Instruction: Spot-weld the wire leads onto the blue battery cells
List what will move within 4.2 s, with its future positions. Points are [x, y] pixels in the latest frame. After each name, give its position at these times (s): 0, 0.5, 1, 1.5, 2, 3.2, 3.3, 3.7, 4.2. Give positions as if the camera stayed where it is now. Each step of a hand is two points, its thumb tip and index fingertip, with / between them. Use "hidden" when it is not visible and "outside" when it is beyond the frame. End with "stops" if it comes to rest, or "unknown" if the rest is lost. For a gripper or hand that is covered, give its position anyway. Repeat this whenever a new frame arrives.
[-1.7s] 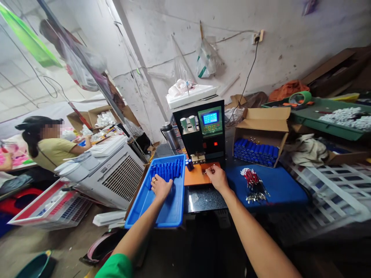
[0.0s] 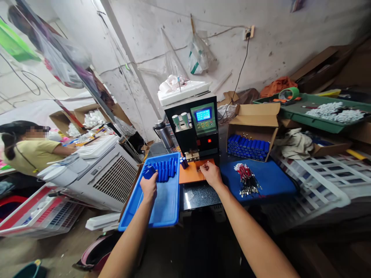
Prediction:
handful of blue battery cells: [149, 172] [170, 167] [175, 166] [176, 164] hidden [179, 165] stops
blue battery cell: hidden [185, 181] [205, 200] [205, 200] hidden hidden hidden hidden hidden
red and black wire lead: [202, 168] [203, 168] [203, 166] [217, 169] [219, 179] [211, 167] stops
left hand: [157, 172]/[155, 170] [179, 165]/[177, 167] [183, 161]/[180, 163] [184, 161]/[180, 163] unknown
right hand: [201, 166]/[202, 169] [201, 166]/[202, 168] [203, 164]/[203, 166] [215, 168]/[215, 170] [220, 177]/[220, 179] [210, 166]/[210, 169] stops

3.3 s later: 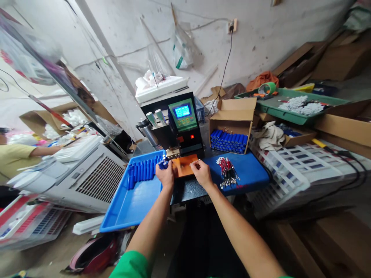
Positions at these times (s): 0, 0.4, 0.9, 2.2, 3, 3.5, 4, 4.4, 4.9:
blue battery cell: hidden hidden hidden hidden hidden hidden hidden [121, 189] [128, 185]

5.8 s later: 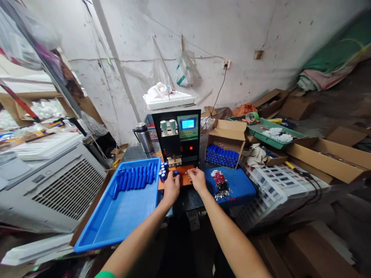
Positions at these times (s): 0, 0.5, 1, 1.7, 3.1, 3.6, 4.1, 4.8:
red and black wire lead: [189, 172] [181, 168] [180, 168] [179, 168] [182, 171] [184, 170] [185, 170] [180, 178]
left hand: [179, 174]/[179, 174] [178, 172]/[179, 168] [178, 171]/[178, 167] [178, 172]/[178, 167] [179, 172]/[179, 168] [178, 182]/[178, 175] [179, 180]/[180, 180] [178, 183]/[180, 182]
right hand: [188, 169]/[189, 172] [181, 165]/[181, 167] [179, 165]/[178, 167] [179, 166]/[178, 167] [181, 170]/[183, 175] [183, 169]/[185, 174] [184, 168]/[185, 174] [181, 175]/[182, 177]

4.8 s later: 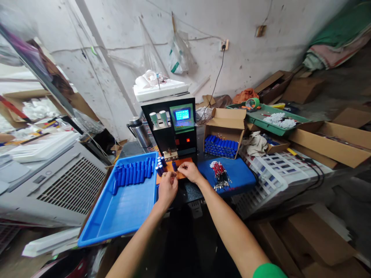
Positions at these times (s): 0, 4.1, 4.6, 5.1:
left hand: [175, 177]/[177, 176] [175, 166]/[176, 166] stops

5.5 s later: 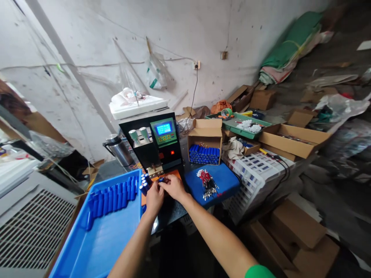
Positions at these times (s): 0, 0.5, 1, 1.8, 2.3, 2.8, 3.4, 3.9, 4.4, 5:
blue battery cell: [162, 181] [174, 182] [200, 151] hidden hidden hidden hidden hidden hidden hidden
red and black wire lead: [163, 180] [174, 180] [199, 154] hidden hidden hidden hidden hidden hidden hidden
red and black wire lead: hidden hidden hidden hidden hidden hidden [205, 176] [197, 182] [178, 200] [175, 222]
left hand: [162, 184]/[163, 181] [171, 185]/[170, 178] [176, 188]/[176, 186] [166, 191]/[166, 189] [159, 224]/[159, 218] [174, 239]/[174, 231] [177, 236]/[178, 229] [177, 214]/[176, 207] [177, 203]/[180, 200] [171, 225]/[173, 223]
right hand: [160, 183]/[161, 181] [172, 180]/[171, 184] [201, 150]/[199, 152] [202, 157]/[202, 161] [210, 173]/[209, 174] [200, 184]/[201, 185] [202, 171]/[204, 175] [195, 178]/[195, 181] [182, 195]/[181, 200] [175, 217]/[175, 219]

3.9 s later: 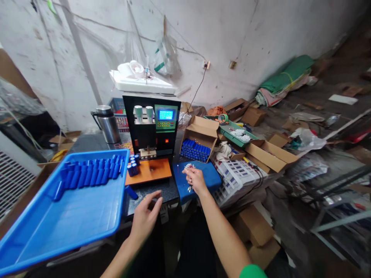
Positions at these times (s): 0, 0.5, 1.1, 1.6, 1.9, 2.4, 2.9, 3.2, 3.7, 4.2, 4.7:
blue battery cell: [132, 192] [132, 192] [132, 192] [129, 197] [142, 197] [146, 170] [148, 167] stops
red and black wire lead: [186, 173] [165, 186] [157, 206] [167, 200] [172, 198] [169, 179] [154, 164] [152, 163] [151, 164] [151, 163] [156, 166]
left hand: [162, 199]/[161, 192] [164, 187]/[166, 187] [153, 208]/[155, 207] [147, 198]/[138, 192] [149, 199]/[149, 196] [153, 172]/[150, 169] [151, 169]/[152, 165] stops
right hand: [185, 169]/[183, 173] [172, 181]/[169, 186] [158, 201]/[158, 203] [165, 196]/[165, 198] [171, 193]/[172, 195] [169, 176]/[169, 178] [154, 161]/[153, 163] [151, 161]/[151, 164] [151, 161]/[150, 163] [151, 161]/[150, 163] [155, 166]/[156, 168]

